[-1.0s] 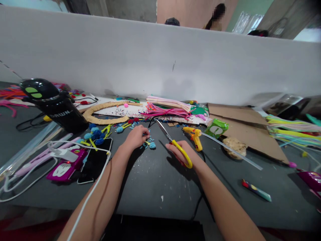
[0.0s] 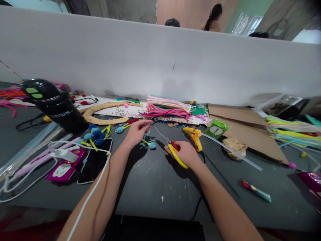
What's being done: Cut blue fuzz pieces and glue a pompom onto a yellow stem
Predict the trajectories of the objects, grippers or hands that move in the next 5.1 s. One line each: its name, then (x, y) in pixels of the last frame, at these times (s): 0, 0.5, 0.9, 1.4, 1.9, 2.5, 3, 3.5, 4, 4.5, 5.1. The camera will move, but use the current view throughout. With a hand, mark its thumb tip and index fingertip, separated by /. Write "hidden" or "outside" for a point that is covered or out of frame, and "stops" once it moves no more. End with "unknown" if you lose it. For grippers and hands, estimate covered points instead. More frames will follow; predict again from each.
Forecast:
short light blue pipe cleaner piece: (151, 125) (151, 126) (151, 127) (152, 128) (152, 128) (152, 129) (152, 129) (149, 132) (150, 134) stops
left hand: (151, 126)/(153, 122) (154, 128)/(152, 124) (149, 130)/(154, 126) (151, 131)/(154, 127) (153, 132)/(154, 124) (153, 132)/(154, 128) (152, 134)/(154, 129) (151, 132)/(155, 129) (152, 134)/(157, 131) stops

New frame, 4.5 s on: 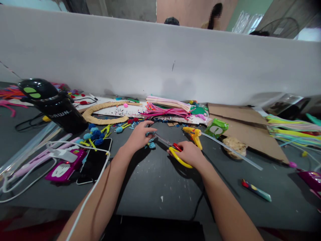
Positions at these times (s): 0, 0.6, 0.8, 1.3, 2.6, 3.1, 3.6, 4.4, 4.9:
scissors with yellow and red handles: (171, 146) (171, 146) (171, 147) (169, 147) (175, 139) (174, 141) (172, 140) (178, 136) (178, 136)
left hand: (152, 134)/(157, 131) (152, 134)/(157, 132) (152, 135)/(157, 133) (151, 135)/(155, 133) (140, 135)/(143, 134) (142, 136)/(144, 135) (144, 133)/(145, 135) (168, 144)/(168, 145) (169, 143)/(168, 146)
right hand: (168, 151)/(179, 155) (170, 151)/(178, 155) (171, 152)/(178, 156) (172, 152)/(176, 154) (176, 145)/(182, 144) (174, 145)/(180, 146) (172, 145)/(180, 147) (168, 142)/(173, 140) (168, 141)/(175, 141)

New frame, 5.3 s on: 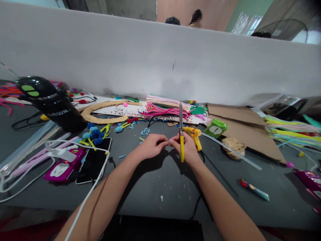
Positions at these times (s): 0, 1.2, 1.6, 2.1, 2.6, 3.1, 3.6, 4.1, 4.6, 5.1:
scissors with yellow and red handles: (181, 134) (186, 132) (178, 138) (174, 142) (173, 143) (173, 144) (173, 145) stops
short light blue pipe cleaner piece: (169, 141) (168, 140) (147, 127) (148, 129) (149, 131) (149, 132) (149, 132) (150, 133) (150, 134) (151, 130)
left hand: (168, 143)/(168, 147) (172, 146)/(174, 140) (150, 128)/(150, 123) (152, 131)/(154, 127) (152, 133)/(155, 129) (152, 133)/(156, 130) (153, 133)/(156, 130) (153, 135)/(157, 131) (154, 136)/(158, 132) (155, 136)/(158, 126)
right hand: (169, 141)/(176, 140) (170, 140)/(177, 140) (173, 145)/(185, 146) (170, 148)/(182, 151) (170, 150)/(182, 154) (169, 151)/(181, 155) (172, 151)/(180, 155) (174, 154)/(182, 156) (175, 154)/(180, 157) (175, 156)/(183, 157)

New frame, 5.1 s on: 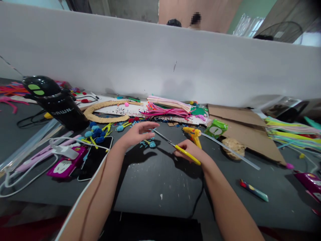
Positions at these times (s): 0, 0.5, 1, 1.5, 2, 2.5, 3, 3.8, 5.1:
scissors with yellow and red handles: (175, 146) (174, 143) (170, 146) (169, 146) (168, 146) (168, 146) (168, 146) (168, 144) (172, 140)
short light blue pipe cleaner piece: (151, 130) (152, 123) (152, 121) (151, 121) (150, 122) (150, 121) (150, 121) (151, 121) hidden
left hand: (155, 135)/(159, 126) (153, 125)/(157, 121) (152, 122)/(156, 122) (152, 123)/(156, 122) (152, 124)/(155, 122) (151, 124)/(155, 122) (151, 124)/(155, 121) (151, 123)/(152, 123) (141, 138)/(140, 138)
right hand: (175, 155)/(183, 156) (170, 152)/(181, 157) (164, 152)/(173, 162) (161, 150)/(172, 158) (163, 152)/(173, 157) (163, 153)/(173, 156) (164, 153)/(173, 157) (164, 149)/(174, 156) (173, 145)/(178, 146)

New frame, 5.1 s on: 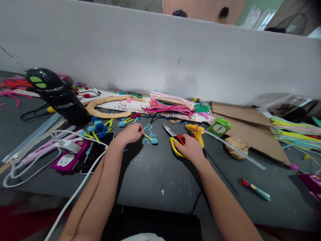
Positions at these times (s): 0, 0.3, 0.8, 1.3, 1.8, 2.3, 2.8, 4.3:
scissors with yellow and red handles: (174, 137) (174, 134) (176, 131) (174, 133) (174, 133) (174, 133) (175, 131) (178, 150)
left hand: (143, 134)/(142, 134) (151, 127)/(149, 125) (150, 121)/(151, 119) (146, 128)/(148, 128) (156, 136)/(156, 137) (153, 129)/(154, 130) (151, 130)/(156, 131) (151, 134)/(154, 136)
right hand: (175, 142)/(180, 143) (171, 143)/(180, 140) (172, 137)/(179, 137) (172, 140)/(179, 137) (173, 140)/(179, 137) (173, 140)/(179, 137) (173, 139)/(181, 138) (179, 158)/(181, 149)

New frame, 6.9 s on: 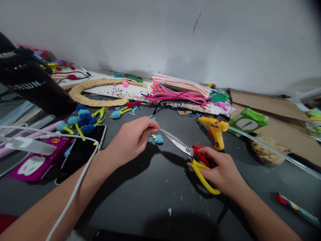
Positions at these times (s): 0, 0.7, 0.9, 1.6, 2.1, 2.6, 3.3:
right hand: (194, 167)/(195, 158) (193, 167)/(194, 158) (194, 167)/(195, 159) (194, 167)/(195, 159) (191, 166)/(200, 162) (191, 166)/(198, 161) (195, 164)/(199, 159)

